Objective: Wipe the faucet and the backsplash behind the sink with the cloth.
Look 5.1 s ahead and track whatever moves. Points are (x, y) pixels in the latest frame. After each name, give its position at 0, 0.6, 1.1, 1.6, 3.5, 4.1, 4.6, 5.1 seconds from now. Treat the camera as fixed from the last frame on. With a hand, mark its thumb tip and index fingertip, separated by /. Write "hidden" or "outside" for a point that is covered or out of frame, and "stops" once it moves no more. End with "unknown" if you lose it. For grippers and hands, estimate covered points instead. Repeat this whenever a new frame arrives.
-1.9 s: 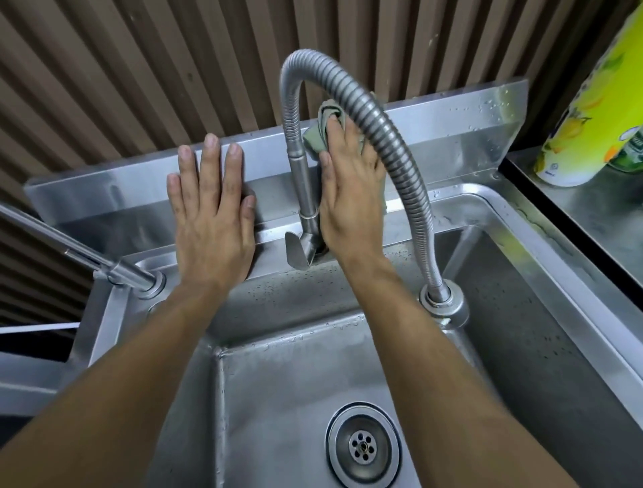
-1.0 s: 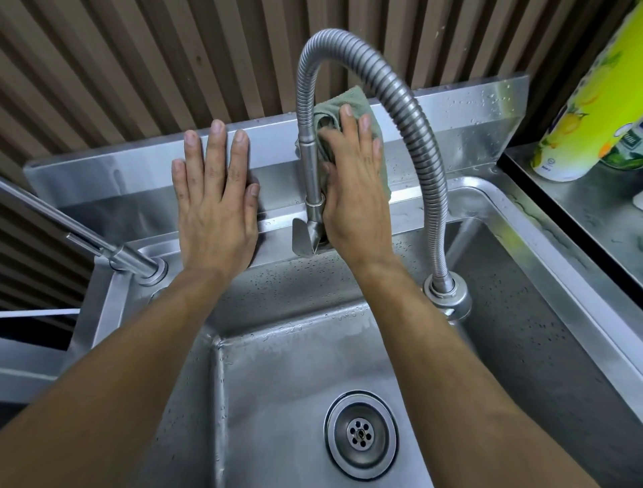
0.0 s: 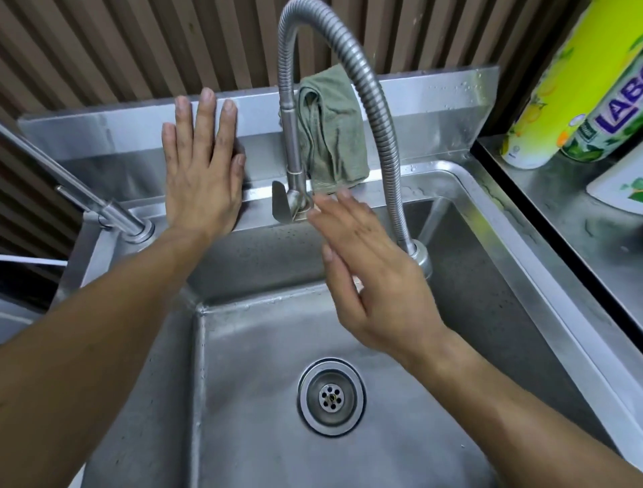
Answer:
green cloth: (334, 129) (320, 124) (353, 116) (362, 105) (379, 107) (368, 96) (445, 96) (444, 98)
left hand: (235, 150)/(221, 98) (236, 153)/(220, 100) (245, 153)/(227, 98) (261, 138)/(235, 84) (297, 107)/(313, 57) (311, 110)/(339, 72) (333, 115)/(360, 84) unknown
right hand: (332, 244)/(317, 207) (316, 144)/(311, 97) (348, 124)/(341, 84) (353, 120)/(363, 78) (373, 112)/(387, 65) (363, 109)/(383, 66) (454, 78)/(485, 56) unknown

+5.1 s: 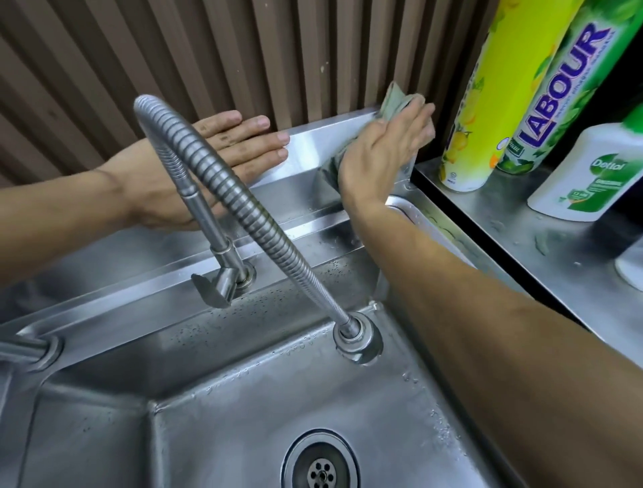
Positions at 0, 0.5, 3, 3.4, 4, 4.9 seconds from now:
green cloth: (372, 136) (372, 140) hidden hidden (271, 247) (359, 203)

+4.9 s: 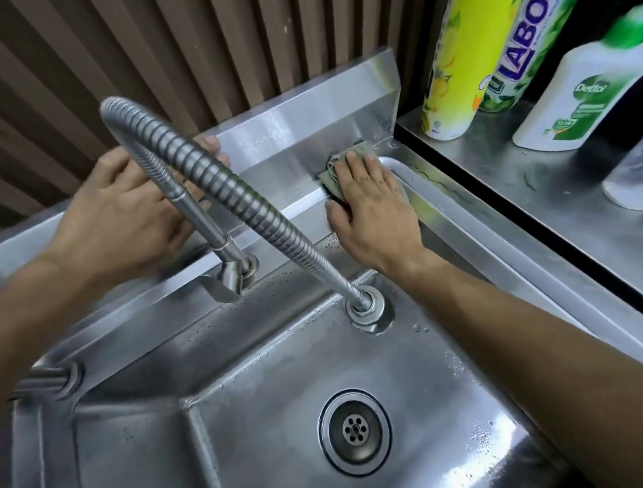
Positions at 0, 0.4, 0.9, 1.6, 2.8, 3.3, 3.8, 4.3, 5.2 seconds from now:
green cloth: (347, 171) (291, 205) (285, 213) (308, 200) (325, 153) (343, 106) (371, 142) (371, 142) (389, 163)
left hand: (195, 201)/(209, 151) (244, 167)/(273, 111) (262, 152)/(298, 102) (264, 155)/(300, 102) (264, 149)/(301, 98) (276, 158)/(311, 102) (276, 158)/(311, 105) (346, 136)/(381, 93) (365, 187)/(378, 133)
right hand: (333, 198)/(343, 156) (306, 232)/(286, 204) (278, 249)/(251, 215) (292, 216)/(294, 196) (318, 183)/(328, 138) (322, 121)/(366, 95) (344, 154)/(389, 135) (351, 158)/(397, 131) (379, 182)/(406, 143)

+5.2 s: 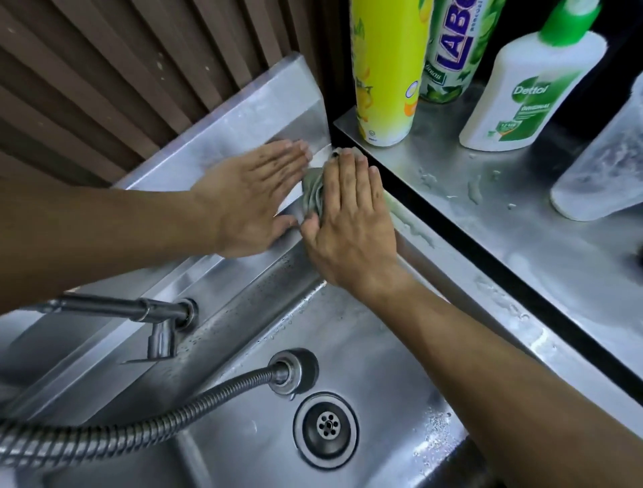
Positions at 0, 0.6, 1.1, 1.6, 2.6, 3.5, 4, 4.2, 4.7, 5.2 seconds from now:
green cloth: (323, 183) (323, 179) (347, 205) (400, 250) (425, 277) (484, 332) (570, 397) (544, 379) (575, 424) outside
left hand: (298, 216)/(308, 152) (312, 209)/(309, 151) (325, 206)/(328, 156) (357, 205)/(361, 162) (370, 223)/(374, 179) (426, 275)/(434, 219) (472, 315)/(484, 256) (492, 352)/(505, 293) (497, 354)/(505, 293) (543, 419)/(550, 347)
right hand: (314, 207)/(342, 157) (311, 200)/(338, 149) (351, 231)/(373, 180) (399, 282)/(422, 227) (430, 313)/(453, 256) (488, 368)/(522, 311) (571, 437)/(611, 379) (550, 414)/(581, 350) (588, 480)/(602, 401) outside

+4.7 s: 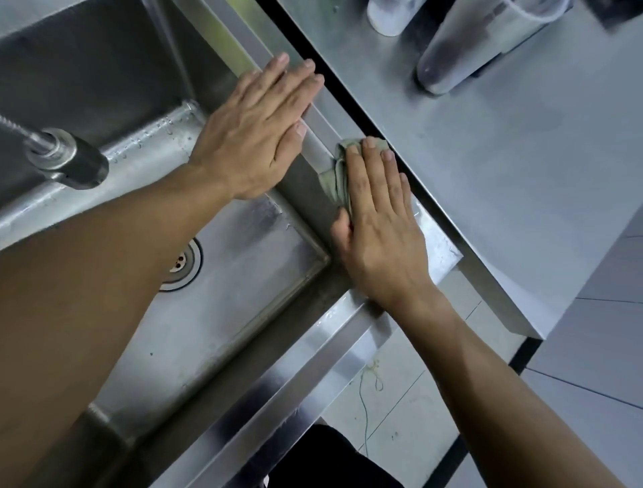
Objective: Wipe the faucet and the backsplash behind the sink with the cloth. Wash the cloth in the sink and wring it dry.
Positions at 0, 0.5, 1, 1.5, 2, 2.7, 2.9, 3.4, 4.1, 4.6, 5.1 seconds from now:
green cloth: (346, 173) (366, 260) (398, 268) (329, 310) (312, 324) (296, 137) (233, 148) (154, 246) (73, 248) (119, 225) (108, 217)
left hand: (301, 122)/(314, 70) (326, 171)/(339, 117) (327, 170)/(339, 115) (328, 172)/(339, 117) (326, 171)/(338, 117) (250, 182)/(242, 137) (183, 252)/(195, 246) outside outside (121, 217)/(130, 216) (78, 237)/(70, 217)
right hand: (348, 211)/(364, 154) (384, 285)/(379, 227) (397, 290)/(420, 242) (338, 340)/(338, 286) (325, 353)/(320, 298) (298, 166)/(297, 105) (266, 157)/(223, 134) (161, 236)/(120, 243) (124, 232)/(65, 240) (155, 218)/(94, 222) (149, 199)/(123, 189)

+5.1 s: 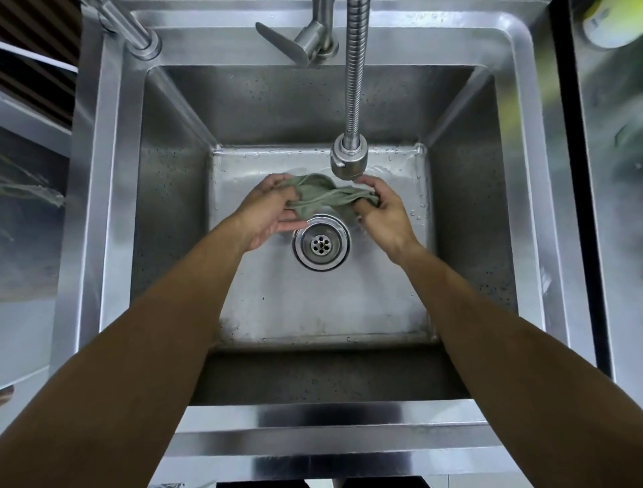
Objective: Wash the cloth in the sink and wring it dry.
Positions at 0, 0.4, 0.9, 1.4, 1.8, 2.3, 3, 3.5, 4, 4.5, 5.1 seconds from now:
green cloth: (323, 197) (334, 202) (350, 211) (335, 199) (350, 206) (340, 205) (335, 221) (348, 242) (336, 239) (329, 264) (355, 278)
metal faucet lever handle: (282, 44) (282, 44) (282, 44) (282, 44) (282, 44) (282, 44) (282, 44) (279, 30) (300, 48) (300, 48) hidden
left hand: (299, 198)/(303, 181) (335, 170)/(345, 185) (345, 187)/(350, 205) (330, 177)/(332, 182) (336, 202)/(345, 206) (328, 185)/(343, 184) (303, 82)/(302, 86) (312, 42)/(306, 48) (333, 193)/(325, 229) (313, 277)/(326, 258) (339, 280)/(349, 254)
right hand: (356, 203)/(348, 186) (338, 175)/(331, 178) (362, 177)/(350, 200) (343, 178)/(336, 173) (359, 192)/(349, 192) (357, 185)/(343, 177) (349, 227)/(321, 217) (366, 240)/(343, 228) (361, 227)/(341, 217) (377, 246)/(364, 246) (390, 248)/(353, 227)

